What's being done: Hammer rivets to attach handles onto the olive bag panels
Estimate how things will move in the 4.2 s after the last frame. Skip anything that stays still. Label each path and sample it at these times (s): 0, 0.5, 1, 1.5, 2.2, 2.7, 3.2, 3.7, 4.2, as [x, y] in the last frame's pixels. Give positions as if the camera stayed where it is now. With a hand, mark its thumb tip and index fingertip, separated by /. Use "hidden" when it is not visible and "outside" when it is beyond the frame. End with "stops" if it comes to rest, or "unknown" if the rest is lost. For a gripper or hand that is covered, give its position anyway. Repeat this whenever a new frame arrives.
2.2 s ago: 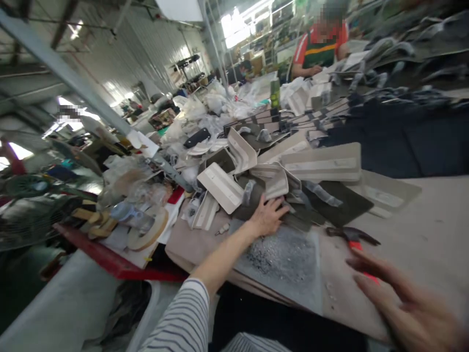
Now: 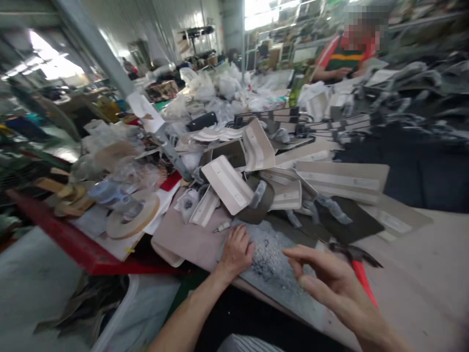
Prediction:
red-handled claw hammer: [363, 279] [363, 279] [363, 279] [363, 279] [363, 279] [363, 279] [363, 279] [363, 279] [369, 298]
metal rivet punch: [224, 226] [224, 226] [230, 226] [245, 232] [297, 249] [318, 222] [289, 234] [296, 243] [299, 247]
olive bag panel with handle: [349, 218] [349, 218] [349, 218] [343, 218] [345, 300] [343, 299] [302, 298] [305, 306] [305, 306]
left hand: [253, 245]/[254, 239] [223, 229]/[226, 225] [236, 232]/[236, 222] [257, 239]/[251, 229] [293, 247]/[309, 253] [323, 228]/[328, 230] [308, 250]/[301, 230] [315, 256]/[308, 243] [315, 259]/[311, 248]
right hand: [301, 277]/[291, 258] [353, 286]/[353, 276] [323, 247]/[326, 237] [341, 210]/[343, 206] [384, 320]/[380, 302] [382, 332]/[377, 311] [308, 304]/[304, 288] [370, 309]/[376, 296] [376, 312]/[377, 305]

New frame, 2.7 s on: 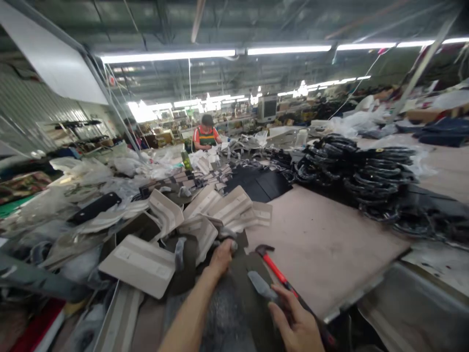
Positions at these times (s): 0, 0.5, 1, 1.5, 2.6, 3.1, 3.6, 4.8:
red-handled claw hammer: [283, 281] [283, 281] [283, 281] [283, 278] [308, 236] [286, 275] [288, 281] [288, 281]
metal rivet punch: [233, 246] [218, 274] [228, 277] [232, 279] [239, 285] [239, 285] [222, 271] [233, 277]
olive bag panel with handle: [262, 298] [252, 331] [258, 339] stops
left hand: [233, 250]/[236, 249] [226, 278]/[219, 264] [236, 278]/[230, 271] [239, 280]/[234, 273] [241, 288]/[244, 284] [243, 289]/[243, 280] [229, 271]/[228, 272] [240, 277]/[236, 272]
right hand: [273, 301]/[270, 288] [249, 332]/[244, 318] [273, 290]/[273, 275] [285, 287]/[284, 281] [279, 262]/[279, 268] [284, 278]/[289, 279] [257, 347]/[253, 337] [240, 316]/[246, 296]

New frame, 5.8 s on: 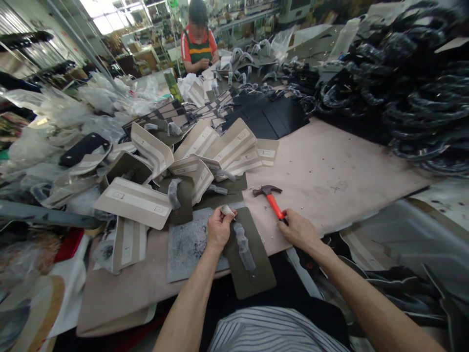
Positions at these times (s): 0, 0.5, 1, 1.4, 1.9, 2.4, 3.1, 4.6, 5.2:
red-handled claw hammer: [280, 215] [285, 196] [288, 207] [281, 214] [286, 217] [286, 217] [286, 217] [286, 217] [282, 215]
metal rivet punch: [227, 211] [234, 216] [234, 217] [234, 218] [215, 209] [196, 226] [199, 223] [225, 210] [226, 210]
olive bag panel with handle: [232, 144] [232, 144] [232, 144] [232, 144] [232, 144] [232, 144] [227, 147] [247, 253] [247, 253]
left hand: [232, 213]/[231, 210] [236, 219]/[239, 216] [236, 220]/[238, 216] [236, 221]/[239, 218] [219, 209]/[217, 207] [199, 224]/[199, 221] [205, 223]/[203, 218] [231, 213]/[229, 209] [232, 212]/[230, 208]
right hand: [280, 222]/[282, 220] [276, 207]/[282, 217] [284, 216]/[284, 223] [282, 215]/[285, 225] unknown

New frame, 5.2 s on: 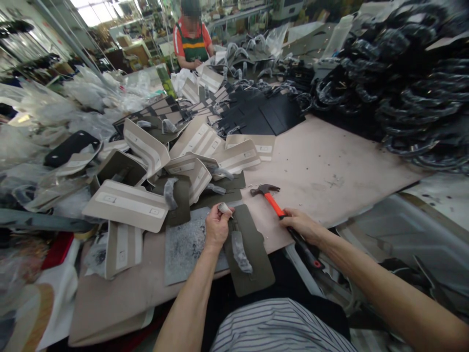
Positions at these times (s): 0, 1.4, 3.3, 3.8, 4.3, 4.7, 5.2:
red-handled claw hammer: [281, 213] [266, 214] [290, 211] stops
metal rivet punch: [224, 209] [232, 217] hidden hidden [200, 214] [197, 227] [221, 214]
olive bag panel with handle: [246, 251] [246, 251] hidden hidden [235, 230] [247, 243] [245, 252]
left hand: [230, 211]/[229, 207] [235, 218]/[238, 214] unknown
right hand: [281, 224]/[282, 222] [271, 220]/[280, 225] unknown

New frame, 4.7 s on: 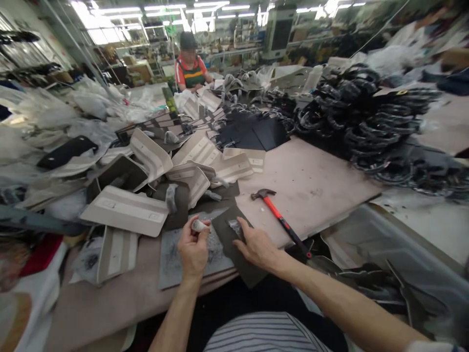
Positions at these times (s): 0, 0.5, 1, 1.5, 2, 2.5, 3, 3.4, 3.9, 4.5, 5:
red-handled claw hammer: [278, 216] [278, 216] [278, 216] [277, 213] [270, 206] [262, 213] [267, 214] [263, 213] stops
metal rivet punch: [199, 226] [219, 217] [222, 216] [224, 217] [227, 220] [229, 222] [227, 221] [206, 211] [198, 228] [199, 226] [199, 224]
olive bag panel with handle: [242, 244] [240, 253] [241, 253] [242, 255] [242, 255] [242, 255] [242, 255] [240, 256] [241, 248] hidden hidden
left hand: [208, 226]/[199, 218] [227, 217]/[222, 213] [228, 217]/[225, 214] [231, 220]/[230, 216] [231, 223]/[233, 220] [231, 224]/[233, 222] [232, 224]/[233, 221] [219, 211]/[217, 212] [206, 226]/[204, 223] stops
right hand: [238, 241]/[238, 220] [231, 243]/[233, 241] [234, 242]/[235, 241] [272, 221]/[275, 212] [266, 216]/[270, 224] [267, 217]/[271, 224] [261, 221]/[262, 212] [241, 243]/[238, 238] [239, 217]/[240, 221] [232, 172]/[232, 162] [236, 162]/[235, 158]

